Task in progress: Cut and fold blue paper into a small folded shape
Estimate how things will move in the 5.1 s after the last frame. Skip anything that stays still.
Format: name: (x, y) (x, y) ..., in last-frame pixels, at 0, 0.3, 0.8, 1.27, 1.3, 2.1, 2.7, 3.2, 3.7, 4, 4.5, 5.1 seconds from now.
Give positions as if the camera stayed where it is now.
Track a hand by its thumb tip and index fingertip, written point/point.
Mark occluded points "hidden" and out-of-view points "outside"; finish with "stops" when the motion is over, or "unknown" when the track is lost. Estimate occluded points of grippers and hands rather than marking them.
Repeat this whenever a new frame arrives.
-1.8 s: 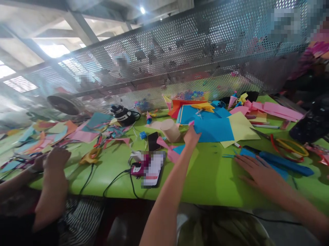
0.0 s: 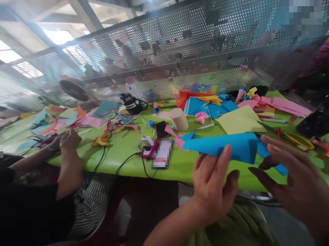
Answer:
large blue paper sheet: (226, 146) (236, 161) (234, 163) (223, 159) stops
left hand: (233, 173)/(232, 147) (241, 207)/(256, 200) (220, 174)/(229, 168) (218, 171)/(221, 171) (218, 170)/(220, 171) (215, 162)/(214, 165) (216, 162)/(214, 165) (215, 162)/(214, 166) (214, 162)/(214, 165) (213, 163)/(214, 165) (213, 163)/(213, 165) (214, 162)/(226, 153)
right hand: (256, 166)/(266, 146) (258, 164)/(251, 159) (265, 168)/(252, 164) (256, 170)/(250, 167) (256, 170)/(250, 167) (261, 171)/(257, 163) (260, 176)/(253, 167) (257, 167)/(253, 165) (255, 166)/(255, 167) stops

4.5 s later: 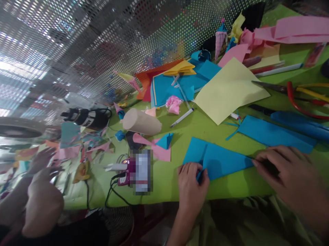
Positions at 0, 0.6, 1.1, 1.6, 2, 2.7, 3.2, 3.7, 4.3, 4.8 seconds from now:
large blue paper sheet: (215, 158) (214, 159) (207, 156) (208, 156) (206, 157) (205, 157) (206, 155) (207, 156) (211, 156) (208, 161)
left hand: (201, 170)/(202, 174) (201, 171)/(213, 157) (225, 183)/(237, 169) (229, 187)/(235, 168) (235, 189)/(239, 166) (237, 190)/(241, 166) (238, 190)/(240, 167) (235, 198)/(234, 167) (223, 197)/(221, 166) outside/(240, 192)
right hand: (255, 162)/(259, 162) (255, 161)/(260, 161) (258, 160)/(259, 161) (257, 158)/(259, 160) (261, 159)/(260, 158) (265, 184)/(250, 169) (264, 181)/(251, 166) (262, 179)/(251, 163) stops

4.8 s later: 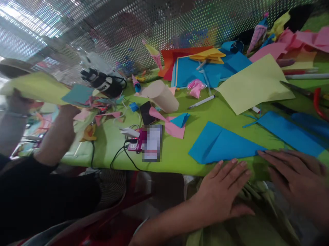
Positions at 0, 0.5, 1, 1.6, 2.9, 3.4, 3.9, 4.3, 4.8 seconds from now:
large blue paper sheet: (220, 145) (220, 143) (220, 142) (220, 143) (219, 123) (227, 98) (231, 111) (234, 118) (231, 98)
left hand: (252, 216)/(248, 173) (240, 193)/(237, 164) (240, 188)/(235, 163) (212, 185)/(216, 166) (183, 140)/(164, 119) (202, 96)/(201, 104) (202, 105)/(201, 104) (198, 109)/(199, 105) (203, 106)/(199, 106)
right hand: (268, 168)/(262, 152) (270, 165)/(261, 152) (243, 177)/(234, 160) (272, 170)/(265, 156) (229, 120)/(237, 117) (244, 96)/(244, 92) (243, 101)/(242, 95) (247, 99)/(247, 98) (243, 106)/(245, 97)

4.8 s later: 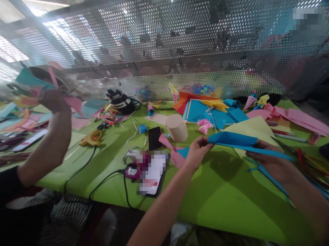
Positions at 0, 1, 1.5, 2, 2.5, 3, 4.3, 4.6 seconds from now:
large blue paper sheet: (239, 143) (218, 167) (227, 180) (222, 187) (239, 152) (233, 173) (238, 204) (237, 204)
left hand: (215, 144)/(211, 143) (216, 147)/(218, 144) (229, 161)/(226, 166) (227, 171)/(229, 169) (216, 145)/(210, 134) (216, 205)/(222, 177) (211, 217)/(224, 199) (210, 215)/(224, 192)
right hand: (249, 152)/(249, 144) (239, 170)/(229, 162) (235, 156)/(230, 150) (230, 158)/(233, 159) (265, 141)/(268, 138) (262, 178)/(262, 168) (282, 221)/(255, 204) (278, 219)/(255, 203)

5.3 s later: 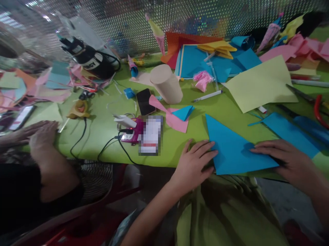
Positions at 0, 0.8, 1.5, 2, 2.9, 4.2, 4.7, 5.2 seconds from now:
large blue paper sheet: (232, 152) (229, 139) (229, 137) (227, 137) (228, 138) (237, 153) (241, 144) (248, 149)
left hand: (211, 166)/(219, 153) (215, 148)/(213, 151) (219, 149)/(226, 143) (235, 170)/(239, 150) (216, 168)/(221, 152) (227, 146)/(227, 136) (249, 163)/(249, 148) (257, 178)/(243, 152)
right hand: (271, 161)/(251, 151) (254, 147)/(269, 154) (252, 145)/(253, 132) (256, 144)/(254, 130) (250, 171)/(248, 152) (272, 172)/(261, 169) (271, 162)/(263, 157) (327, 142)/(328, 128)

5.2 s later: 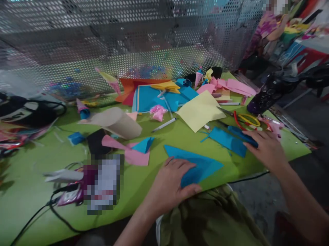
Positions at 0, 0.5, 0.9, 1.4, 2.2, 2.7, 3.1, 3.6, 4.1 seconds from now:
large blue paper sheet: (198, 165) (194, 164) (191, 163) (193, 167) (192, 160) (191, 159) (191, 159) (190, 159) (193, 161)
blue utility knife: (241, 135) (246, 134) (251, 154) (243, 169) (241, 170) (243, 172) (242, 174) (230, 181) (231, 180)
left hand: (204, 189)/(198, 167) (186, 181)/(195, 172) (195, 184)/(196, 170) (191, 187)/(195, 172) (188, 165)/(198, 155) (205, 179)/(208, 160) (208, 181)/(208, 160) (209, 183)/(208, 160) (190, 165)/(198, 157)
right hand: (248, 140)/(245, 131) (250, 141)/(250, 131) (256, 160)/(252, 150) (247, 174)/(237, 162) (249, 176)/(237, 163) (249, 178)/(237, 168) (248, 180)/(235, 169) (238, 185)/(225, 173) (236, 187)/(224, 173)

